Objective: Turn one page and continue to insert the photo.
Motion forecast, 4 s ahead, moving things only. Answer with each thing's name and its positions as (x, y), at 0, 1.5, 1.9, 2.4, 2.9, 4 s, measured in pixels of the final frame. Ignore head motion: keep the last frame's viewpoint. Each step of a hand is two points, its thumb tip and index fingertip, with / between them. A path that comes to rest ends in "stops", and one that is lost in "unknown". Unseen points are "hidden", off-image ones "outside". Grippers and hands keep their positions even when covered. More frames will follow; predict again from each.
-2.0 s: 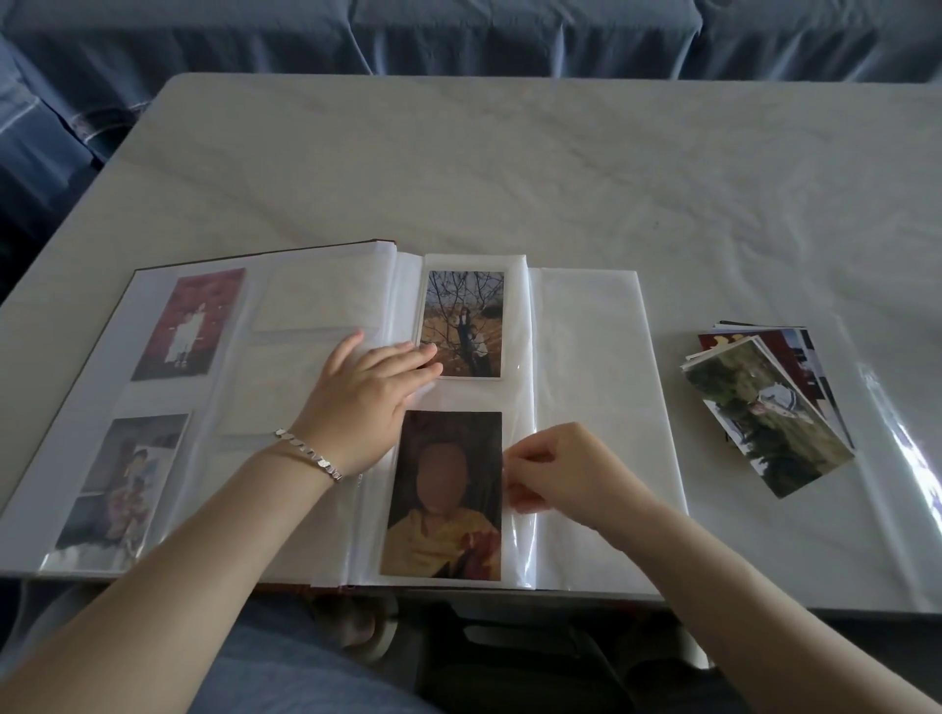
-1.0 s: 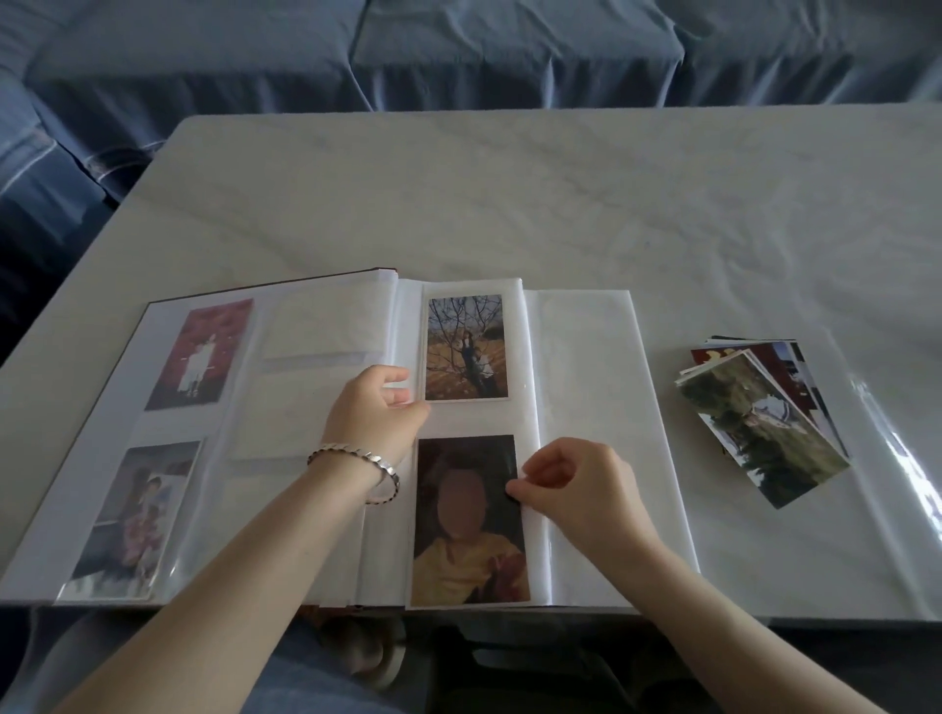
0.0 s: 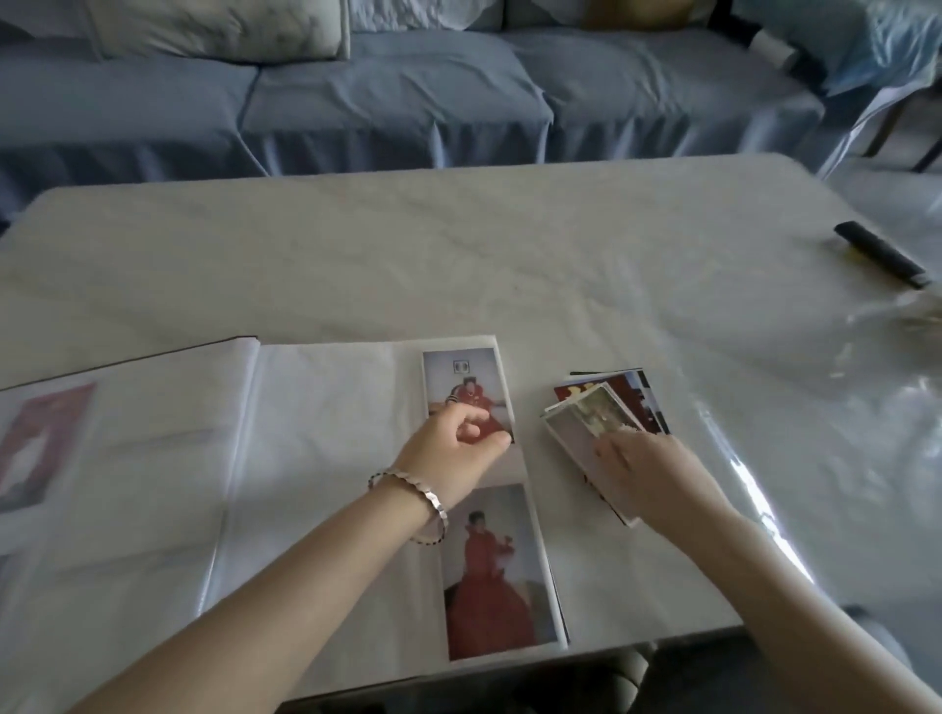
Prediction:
plastic-sleeved photo album page: (395, 508) (376, 480) stops
photo of woman in white by green trees: (626, 449) outside outside (45, 425) (139, 404) (172, 398)
left hand: (508, 426)/(496, 410) outside outside outside (75, 425)/(74, 402) (121, 411)/(91, 421)
right hand: (595, 436)/(611, 474) (138, 434)/(142, 398) (114, 529)/(157, 497) (121, 530)/(165, 494) (114, 529)/(156, 486) (204, 509)/(200, 466)

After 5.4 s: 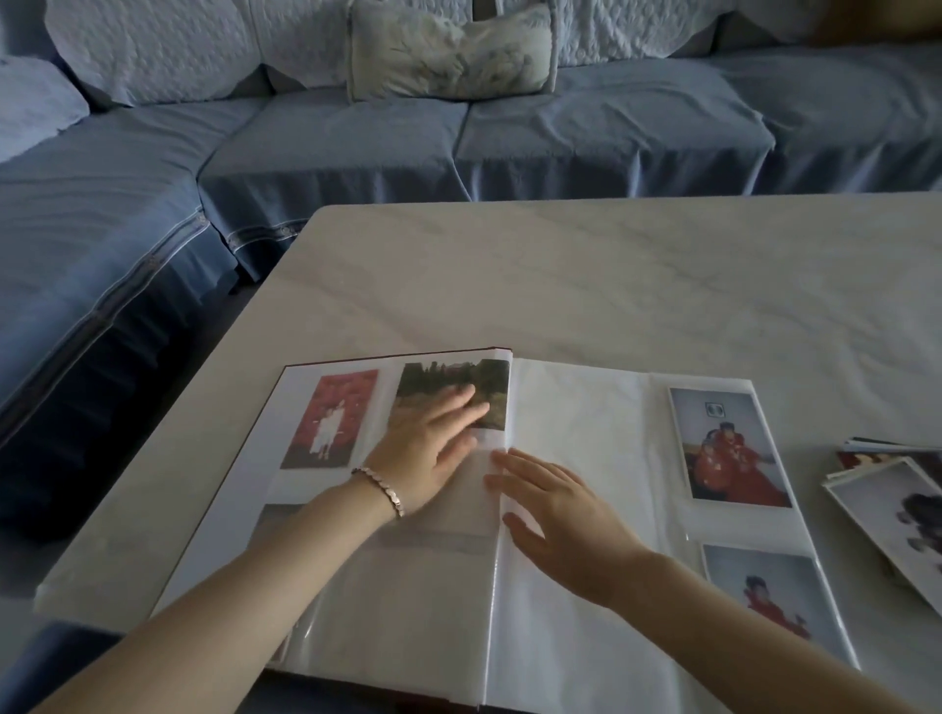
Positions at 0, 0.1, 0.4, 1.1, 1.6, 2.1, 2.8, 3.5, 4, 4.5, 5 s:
family portrait photo with pale backdrop: (901, 523) (901, 523) (901, 523) outside outside (828, 485) (542, 441) (298, 448) (281, 458) (342, 485) (391, 490)
left hand: (466, 428)/(479, 391) (463, 429)/(461, 385) (541, 439)/(533, 395) (593, 503)/(600, 462) (590, 501)/(597, 462) (690, 466)/(697, 485) (504, 434)/(452, 382) (283, 460)/(243, 417) (263, 480)/(216, 445) (289, 500)/(289, 474) (341, 497)/(344, 475)
right hand: (496, 501)/(470, 461) (522, 508)/(495, 473) (699, 523)/(677, 489) (868, 538)/(892, 526) (894, 540)/(888, 540) (726, 519)/(701, 482) (592, 419)/(583, 432) (479, 427)/(464, 395) stops

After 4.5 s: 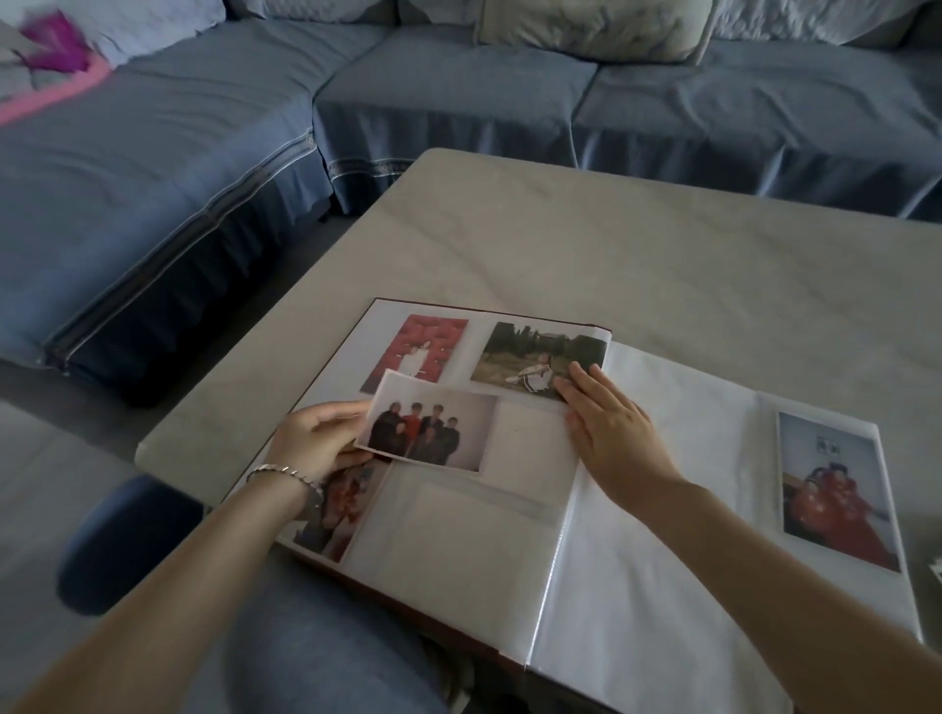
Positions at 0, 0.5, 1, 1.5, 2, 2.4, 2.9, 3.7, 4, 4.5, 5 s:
family portrait photo with pale backdrop: (427, 423) (476, 439) (494, 440) (495, 441) (506, 443) stops
left hand: (366, 424)/(372, 399) (415, 434)/(425, 414) (453, 416)/(439, 416) (450, 426)/(432, 419) (453, 424)/(441, 420) (438, 425)/(433, 428) (443, 419)/(430, 425) (528, 441)/(514, 401) (633, 489)/(637, 458) (647, 577)/(684, 543) (797, 551)/(777, 552)
right hand: (565, 404)/(553, 369) (565, 403)/(553, 370) (573, 400)/(556, 369) (572, 399)/(555, 368) (591, 398)/(557, 372) (592, 402)/(558, 371) (597, 406)/(557, 369) (605, 419)/(567, 387) (738, 512)/(703, 485) outside outside

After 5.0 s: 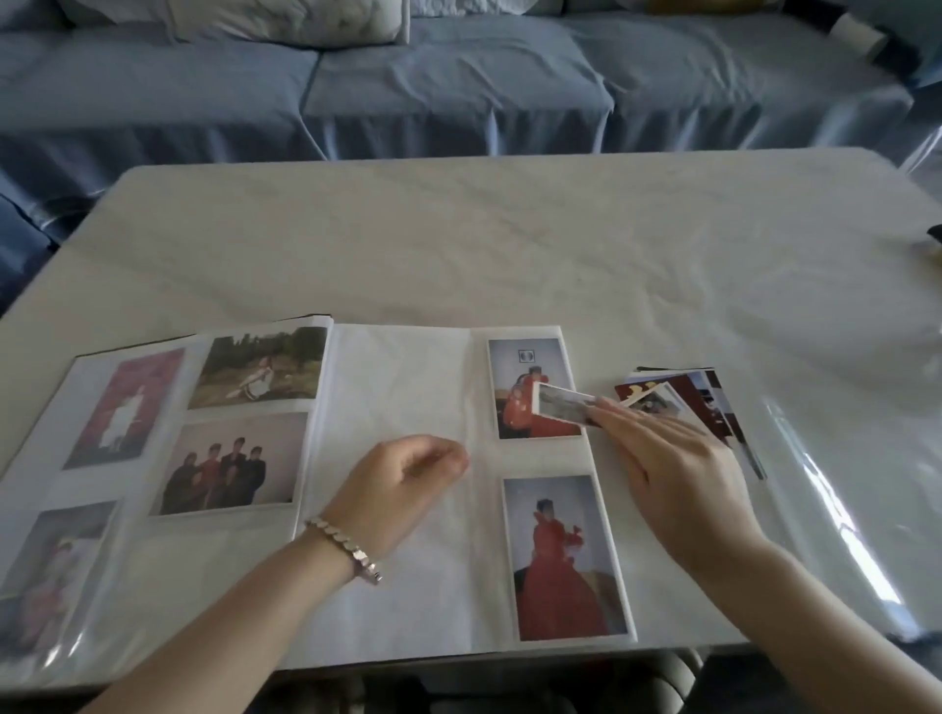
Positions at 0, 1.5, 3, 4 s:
photo of people against gray rocks: (596, 412) (22, 544) (46, 622) (153, 614)
left hand: (473, 456)/(469, 462) (23, 556)/outside (9, 632)/outside (114, 585)/(106, 591)
right hand: (619, 442)/(600, 411) (272, 454)/(273, 403) stops

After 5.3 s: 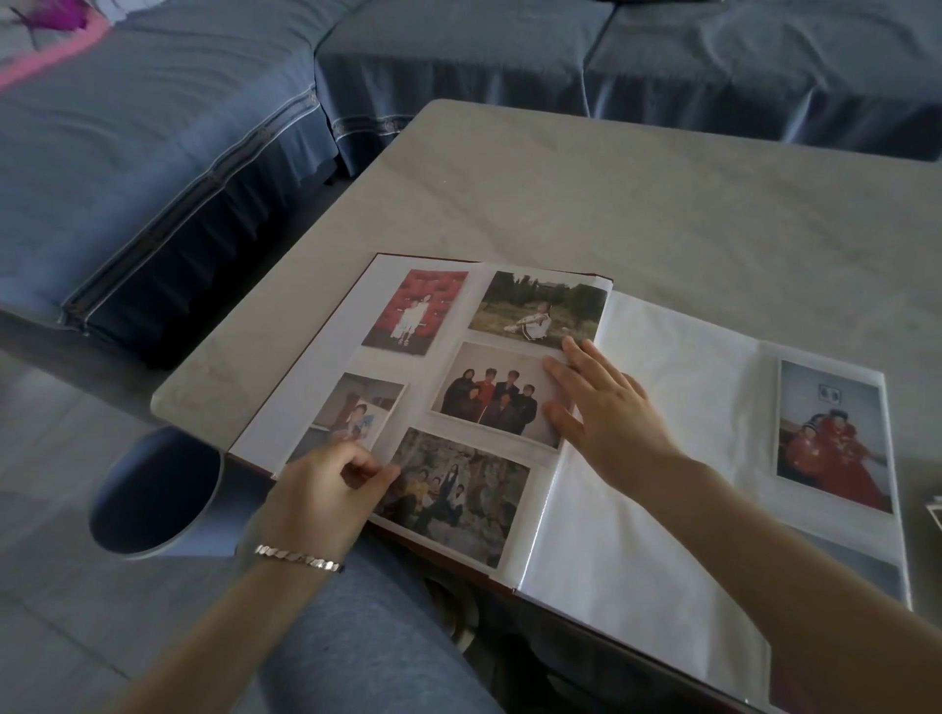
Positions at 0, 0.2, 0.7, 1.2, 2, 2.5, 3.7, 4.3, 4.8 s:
photo of people against gray rocks: (450, 496) (454, 497) (458, 499) (490, 500) stops
photo of crowd in red and dark clothes: hidden hidden hidden outside outside outside (861, 480) (881, 396) (810, 398)
left hand: (399, 480)/(381, 476) (391, 470)/(375, 471) (382, 465)/(379, 447) (457, 469)/(472, 431) (673, 461)/(677, 411) (660, 458)/(659, 423) (749, 415)/(745, 444) (600, 377)/(587, 313) (595, 376)/(587, 317)
right hand: (540, 397)/(543, 349) (539, 396)/(543, 348) (539, 397)/(543, 348) (537, 395)/(541, 347) (931, 522)/outside outside (886, 514)/(923, 454) outside/(931, 444) (866, 419)/(874, 439)

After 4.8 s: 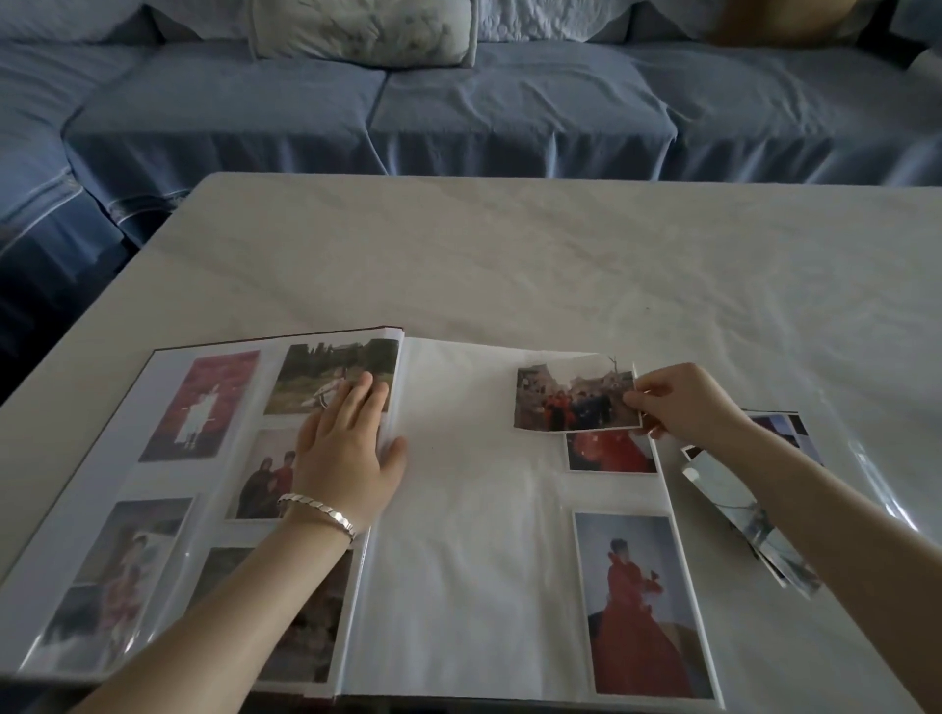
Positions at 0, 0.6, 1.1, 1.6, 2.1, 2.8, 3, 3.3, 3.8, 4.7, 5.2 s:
photo of crowd in red and dark clothes: (577, 395) (480, 388) (466, 389) stops
pale wedding couple photo: (758, 515) (758, 515) (758, 515) (758, 515) (758, 515) (709, 478) (622, 519) (615, 522) (676, 475) (609, 521) (589, 507)
right hand: (625, 397)/(631, 414) (528, 392)/(535, 376) (543, 382)/(526, 387) (519, 391)/(520, 394) (663, 448)/(667, 427) (687, 511)/(680, 471) (591, 577)/(583, 533) (579, 555)/(588, 432) (644, 442)/(653, 382) (570, 505)/(564, 463) (571, 434)/(571, 414)

